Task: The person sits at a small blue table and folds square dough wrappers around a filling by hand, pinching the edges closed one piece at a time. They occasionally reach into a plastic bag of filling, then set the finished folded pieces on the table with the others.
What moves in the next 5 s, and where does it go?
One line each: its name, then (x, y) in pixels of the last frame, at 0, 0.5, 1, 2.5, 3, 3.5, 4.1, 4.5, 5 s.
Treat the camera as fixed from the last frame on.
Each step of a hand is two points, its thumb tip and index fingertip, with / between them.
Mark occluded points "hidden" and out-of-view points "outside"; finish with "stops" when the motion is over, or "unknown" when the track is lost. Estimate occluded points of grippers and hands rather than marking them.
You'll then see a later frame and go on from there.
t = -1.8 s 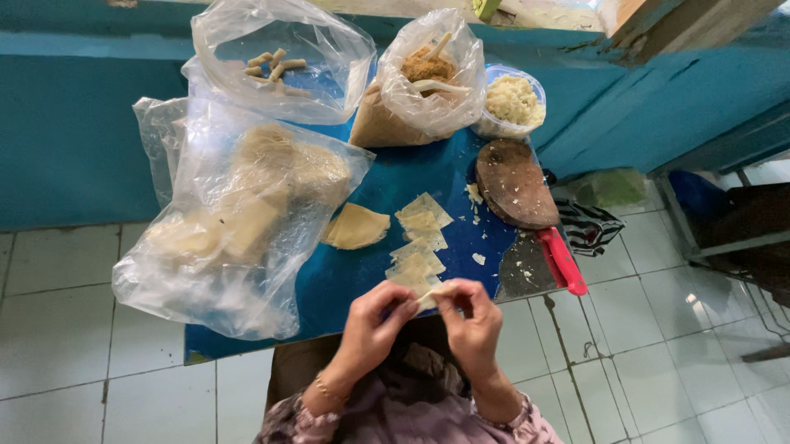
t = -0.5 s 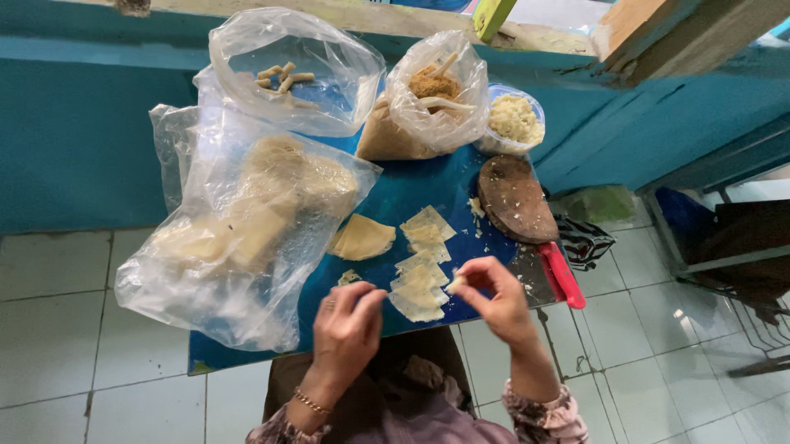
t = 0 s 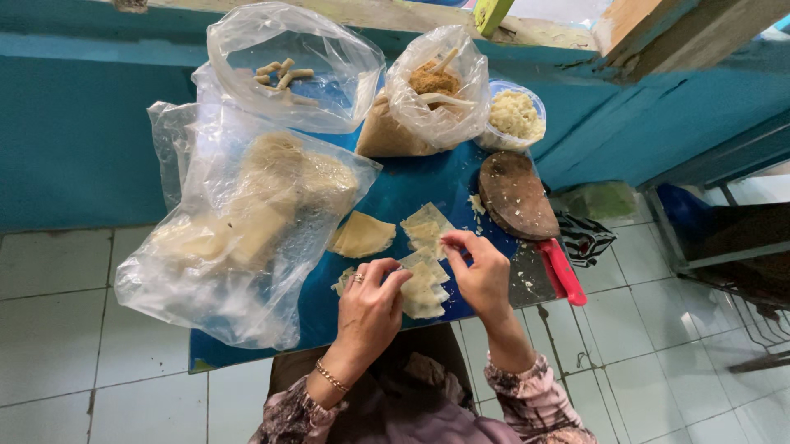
white plastic spoon: (444, 100) (444, 100) (444, 100) (456, 199) (430, 295) (432, 296) (463, 108) (449, 97) (449, 97)
left hand: (396, 292)/(407, 276) (398, 298)/(408, 283) (409, 320)/(414, 310) (395, 300)/(401, 285) (395, 315)/(418, 293) (393, 318)/(410, 299) (396, 305)/(390, 297) (398, 302)/(391, 301) (390, 305)/(386, 290)
right hand: (445, 246)/(446, 235) (447, 240)/(448, 233) (460, 75)/(460, 62) (476, 198)/(475, 197) (438, 295)/(441, 293) (444, 295)/(446, 292) (479, 111)/(483, 117) (470, 200)/(471, 197) (431, 316)/(442, 303)

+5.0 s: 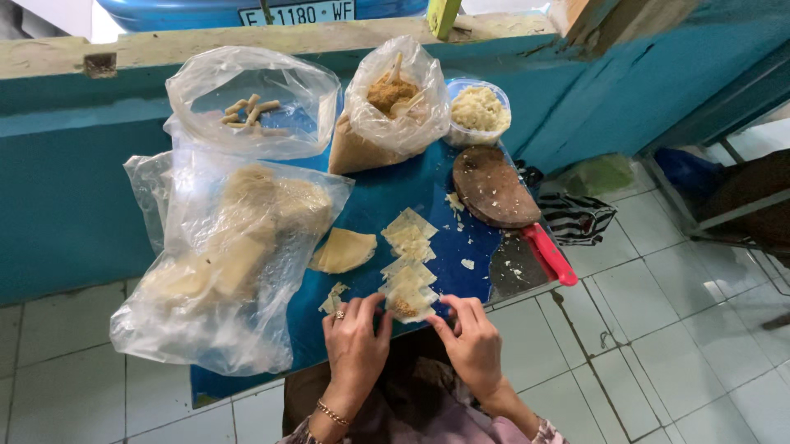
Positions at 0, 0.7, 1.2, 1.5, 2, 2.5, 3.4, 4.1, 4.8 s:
small white cheese piece: (468, 264) (469, 263) (466, 281) (454, 282) (448, 287) hidden hidden hidden hidden
left hand: (389, 314)/(382, 300) (394, 311)/(390, 304) (397, 306)/(394, 304) (397, 303)/(394, 302) (397, 306)/(394, 302) (397, 307)/(395, 303) (408, 326)/(408, 313) (408, 324)/(409, 313) (401, 310)/(402, 305)
right hand: (432, 318)/(441, 304) (469, 263)/(471, 257) (468, 281)/(471, 270) (458, 277)/(462, 275) (460, 281)/(460, 274) (427, 303)/(427, 298) (439, 318)/(446, 309) (428, 313)/(436, 305) (414, 306)/(415, 299)

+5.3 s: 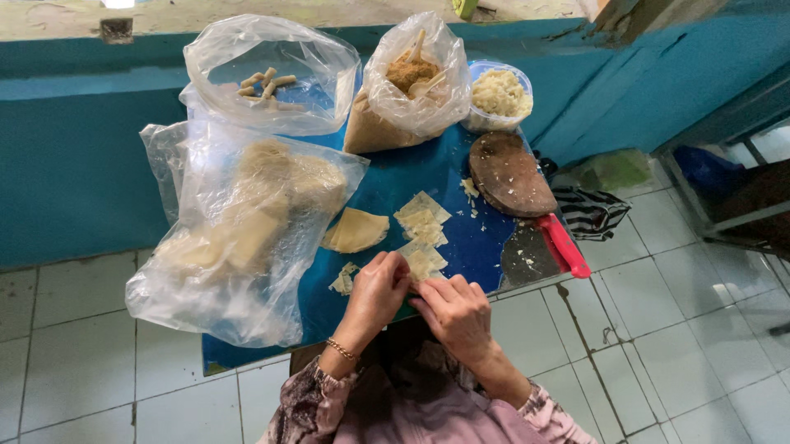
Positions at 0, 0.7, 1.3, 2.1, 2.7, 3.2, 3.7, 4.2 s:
white plastic spoon: (427, 85) (427, 85) (427, 85) (427, 85) (427, 85) (435, 89) (439, 82) (443, 198)
square dough wrapper: (411, 287) (410, 279) (416, 273) (422, 289) (410, 145) (288, 72) stops
left hand: (407, 275)/(403, 270) (406, 279)/(401, 275) (410, 273)/(407, 274) (406, 311)/(416, 291) (412, 312)/(424, 292) (417, 315)/(423, 303) (409, 309)/(418, 294) (395, 275)/(396, 262)
right hand: (416, 300)/(417, 287) (418, 289)/(421, 282) (421, 276)/(422, 270) (426, 290)/(421, 267) (417, 153)/(413, 141) (427, 89)/(435, 85) (450, 81)/(444, 88) (465, 198)/(457, 195)

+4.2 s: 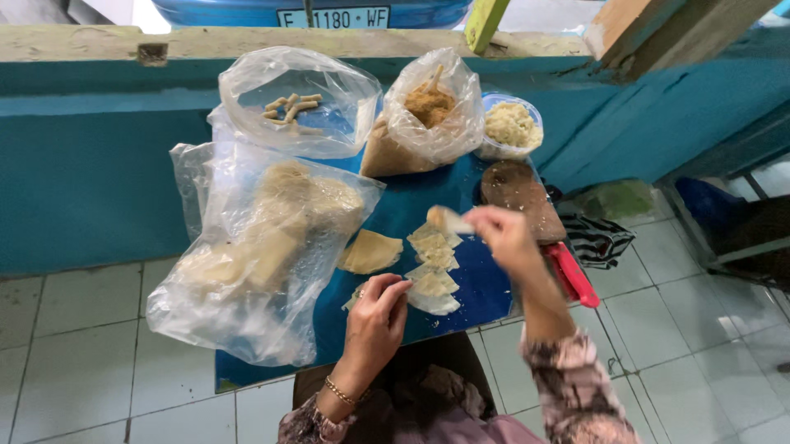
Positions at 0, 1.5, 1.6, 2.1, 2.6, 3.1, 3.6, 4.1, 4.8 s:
white plastic spoon: (453, 222) (440, 114) stops
square dough wrapper: (434, 301) (434, 301) (434, 301) (435, 297) (434, 295) (429, 292) (424, 288) (421, 293) (432, 307)
left hand: (405, 297)/(407, 284) (415, 299)/(408, 301) (412, 301)/(406, 300) (413, 301)/(406, 301) (417, 299)/(411, 297) (418, 308)/(417, 299) (402, 302)/(412, 286) (402, 301)/(409, 280) (408, 293)/(410, 284)
right hand: (475, 223)/(467, 220) (457, 123)/(463, 109) (466, 218)/(467, 215) (454, 308)/(457, 302) (441, 308)/(451, 293) (434, 312)/(445, 294) (422, 320)/(425, 297) (420, 317)/(420, 296) (434, 326)/(431, 320)

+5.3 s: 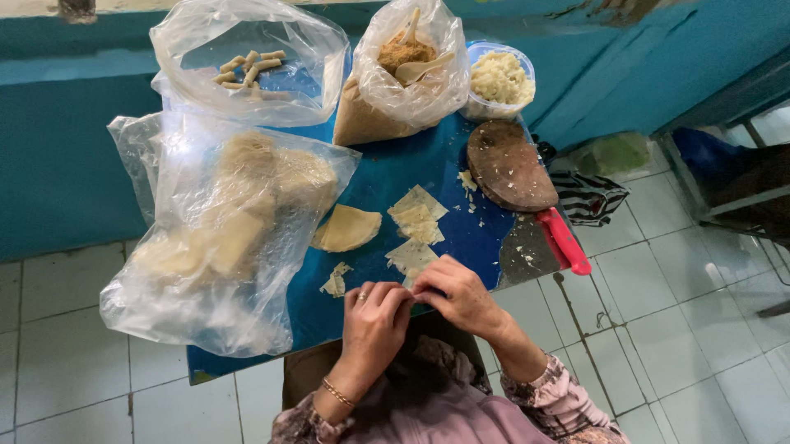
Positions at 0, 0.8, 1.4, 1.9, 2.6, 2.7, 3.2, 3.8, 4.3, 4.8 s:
white plastic spoon: (420, 69) (420, 69) (420, 69) (420, 69) (420, 69) (420, 69) (420, 69) (435, 72) (438, 67) (435, 97)
square dough wrapper: (413, 290) (415, 288) (416, 289) (418, 293) (414, 288) (417, 283) (421, 253) (299, 56) stops
left hand: (411, 300)/(408, 296) (407, 306)/(409, 300) (405, 298)/(407, 299) (417, 308)/(415, 306) (413, 291)/(410, 282) (416, 295)/(415, 291) (406, 276)/(402, 265) (423, 292)/(417, 273) (418, 289)/(410, 276) (416, 290)/(416, 264)
right hand: (417, 296)/(420, 289) (421, 299)/(420, 294) (423, 307)/(423, 299) (429, 301)/(432, 293) (431, 299)/(427, 285) (430, 292)/(425, 280) (433, 258)/(427, 244) (442, 77)/(444, 72) (446, 55)/(453, 57) (455, 101)/(455, 106)

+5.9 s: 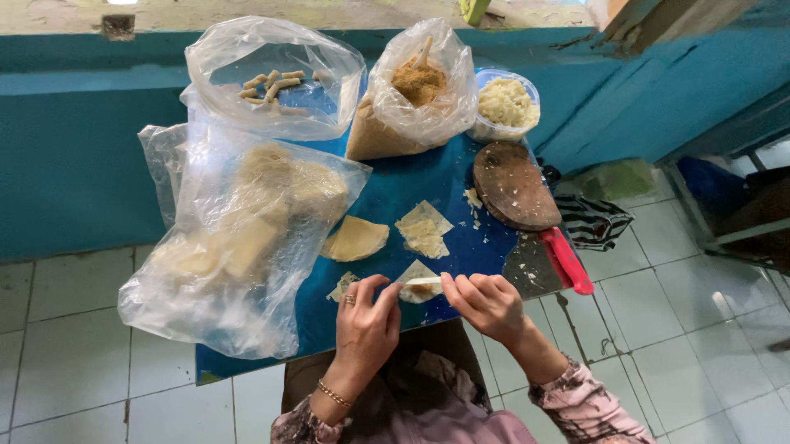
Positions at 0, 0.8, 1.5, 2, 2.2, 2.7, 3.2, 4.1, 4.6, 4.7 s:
white plastic spoon: (428, 284) (428, 94) stops
left hand: (394, 303)/(399, 283) (403, 290)/(397, 291) (410, 285)/(405, 280) (410, 291)/(409, 285) (417, 299)/(416, 291) (407, 300)/(410, 297) (409, 290)/(406, 290) (414, 307)/(415, 307) (413, 300)/(415, 291) (406, 299)/(416, 280)
right hand: (458, 287)/(444, 275) (448, 217)/(452, 215) (443, 287)/(446, 275) (427, 304)/(423, 286) (427, 304)/(426, 287) (424, 299)/(422, 292) (423, 310)/(422, 294) (427, 301)/(429, 295) (430, 293)/(424, 279) (431, 294)/(425, 278)

